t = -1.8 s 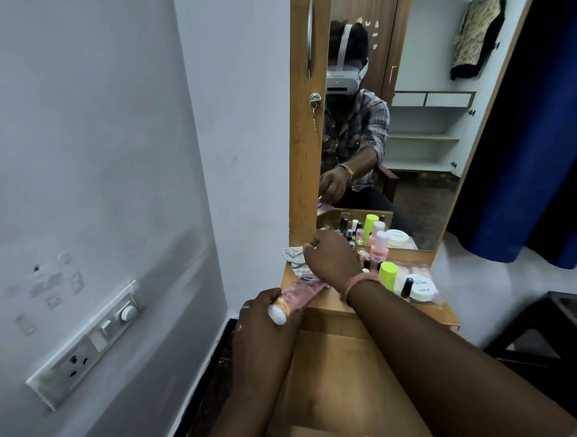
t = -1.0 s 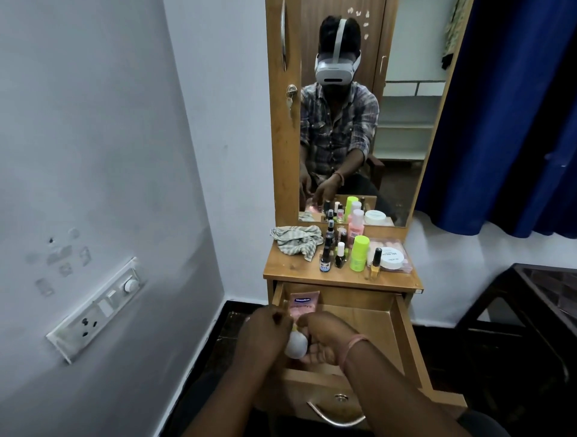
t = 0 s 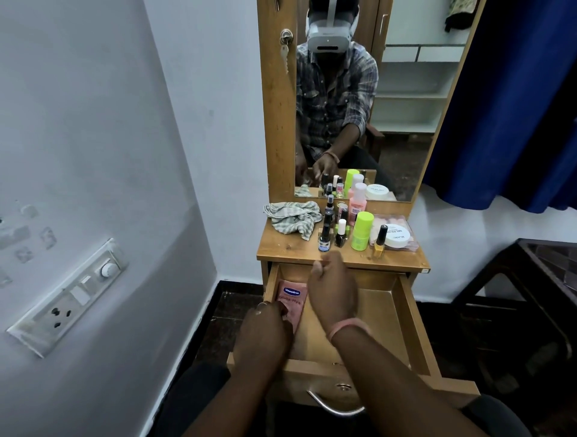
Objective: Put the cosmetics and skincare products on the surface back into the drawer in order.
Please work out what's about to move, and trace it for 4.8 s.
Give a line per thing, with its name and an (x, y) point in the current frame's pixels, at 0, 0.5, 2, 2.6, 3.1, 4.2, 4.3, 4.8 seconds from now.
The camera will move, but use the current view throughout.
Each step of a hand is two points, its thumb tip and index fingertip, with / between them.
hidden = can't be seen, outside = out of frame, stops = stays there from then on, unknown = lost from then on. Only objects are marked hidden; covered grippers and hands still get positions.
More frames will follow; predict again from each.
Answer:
small dark nail polish with black cap and label: (325, 239) (324, 236) (323, 281) (321, 273) stops
black nail polish with white cap: (341, 233) (341, 233) (341, 233) (342, 225) (342, 230) (321, 291) stops
left hand: (284, 312)/(286, 311) (285, 309)/(287, 304) (265, 233)/(258, 232) (270, 231)/(264, 228) stops
right hand: (320, 263)/(320, 258) (323, 233)/(327, 229) (324, 280)/(324, 278) (334, 222)/(340, 211) (333, 227)/(341, 222) (319, 291)/(318, 293) stops

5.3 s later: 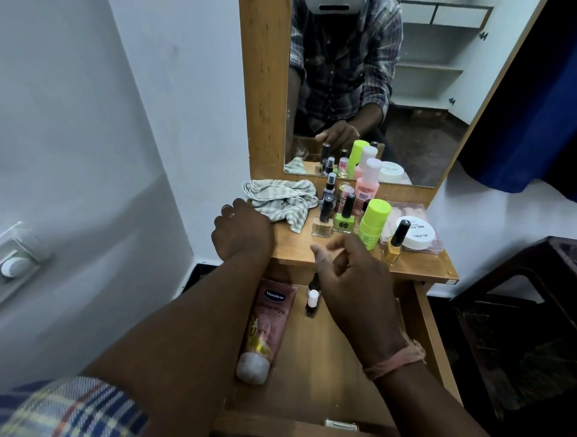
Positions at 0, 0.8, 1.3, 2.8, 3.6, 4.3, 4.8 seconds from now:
clear square nail polish with black cap: (324, 220) (316, 301) (310, 315) stops
brown nail polish with dark cap: (328, 204) (328, 204) (328, 204) (316, 241) (308, 344) stops
right hand: (313, 249)/(325, 251) (315, 286)/(319, 291) (307, 309)/(312, 319) (308, 236)/(322, 236) (306, 336)/(308, 329) (294, 237)/(311, 243) (331, 182)/(322, 180)

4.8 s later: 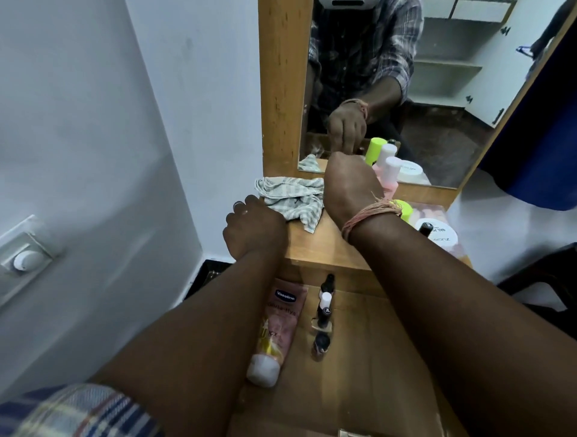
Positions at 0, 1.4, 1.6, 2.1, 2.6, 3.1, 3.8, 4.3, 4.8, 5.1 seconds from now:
green nail polish with black cap: (362, 216) (362, 216) (362, 216) (362, 216) (362, 216) (352, 224) (328, 392) (311, 394) stops
right hand: (349, 181)/(338, 178) (314, 363)/(313, 357) (311, 363)/(311, 358) (307, 368)/(309, 359) (330, 276)/(342, 288) (372, 195)/(365, 189) (326, 375)/(331, 378) (313, 397)/(310, 386) (308, 399)/(312, 386) (317, 370)/(333, 373)

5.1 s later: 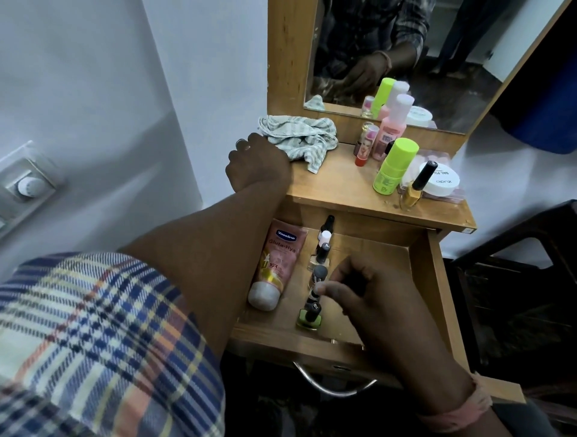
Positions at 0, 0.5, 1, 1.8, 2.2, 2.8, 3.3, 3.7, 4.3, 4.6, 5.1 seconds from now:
pink lip balm with red base: (366, 146) hidden hidden (353, 250) (349, 232) (345, 228) stops
dark bottle with gold cap: (361, 141) (361, 141) (361, 141) (361, 141) (361, 141) (361, 141) (361, 141) (356, 157) (345, 193) (356, 261) (346, 253)
left hand: (265, 152)/(255, 147) (275, 138)/(258, 146) stops
right hand: (315, 289)/(330, 292) (352, 126)/(355, 119) (359, 138)/(350, 130) (349, 255)/(351, 252) (339, 235)/(345, 233) (333, 236)/(339, 235) (346, 162)/(355, 175) (352, 127)/(360, 120) (358, 181)/(365, 172) (360, 256)/(365, 248) (341, 261)/(349, 245)

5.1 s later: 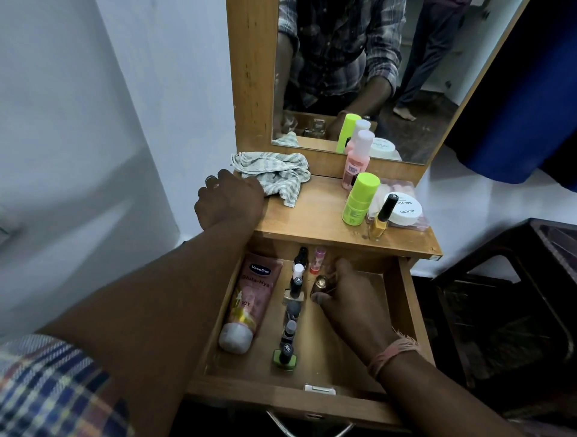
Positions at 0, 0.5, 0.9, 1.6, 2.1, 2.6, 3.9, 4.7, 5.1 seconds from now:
lime green bottle: (361, 199) (361, 199) (361, 199) (355, 198) (342, 314) (340, 273) (337, 263) stops
yellow nail polish with black cap: (383, 217) (383, 217) (383, 217) (383, 217) (383, 217) (383, 217) (346, 273) (319, 294) (319, 294)
right hand: (316, 295)/(323, 278) (308, 287)/(318, 284) (315, 287)/(325, 276) (352, 192)/(358, 170) (334, 308)/(345, 298) (331, 279)/(343, 270) (336, 285)/(341, 284) (327, 300)/(318, 290) (331, 300)/(318, 291)

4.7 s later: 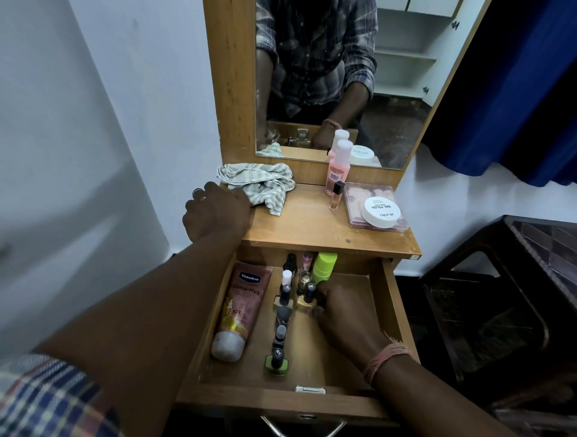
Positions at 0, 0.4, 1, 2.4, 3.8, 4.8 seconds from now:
slim peach nail polish with black cap: (335, 196) (335, 196) (337, 188) (307, 312) stops
pink nail polish remover bottle: (338, 168) (338, 168) (338, 168) (338, 168) (346, 174) (359, 287)
right hand: (315, 303)/(306, 294) (320, 303)/(307, 296) (330, 185)/(336, 172) (300, 313)/(294, 298) (341, 168)/(353, 163) (349, 300)/(350, 293)

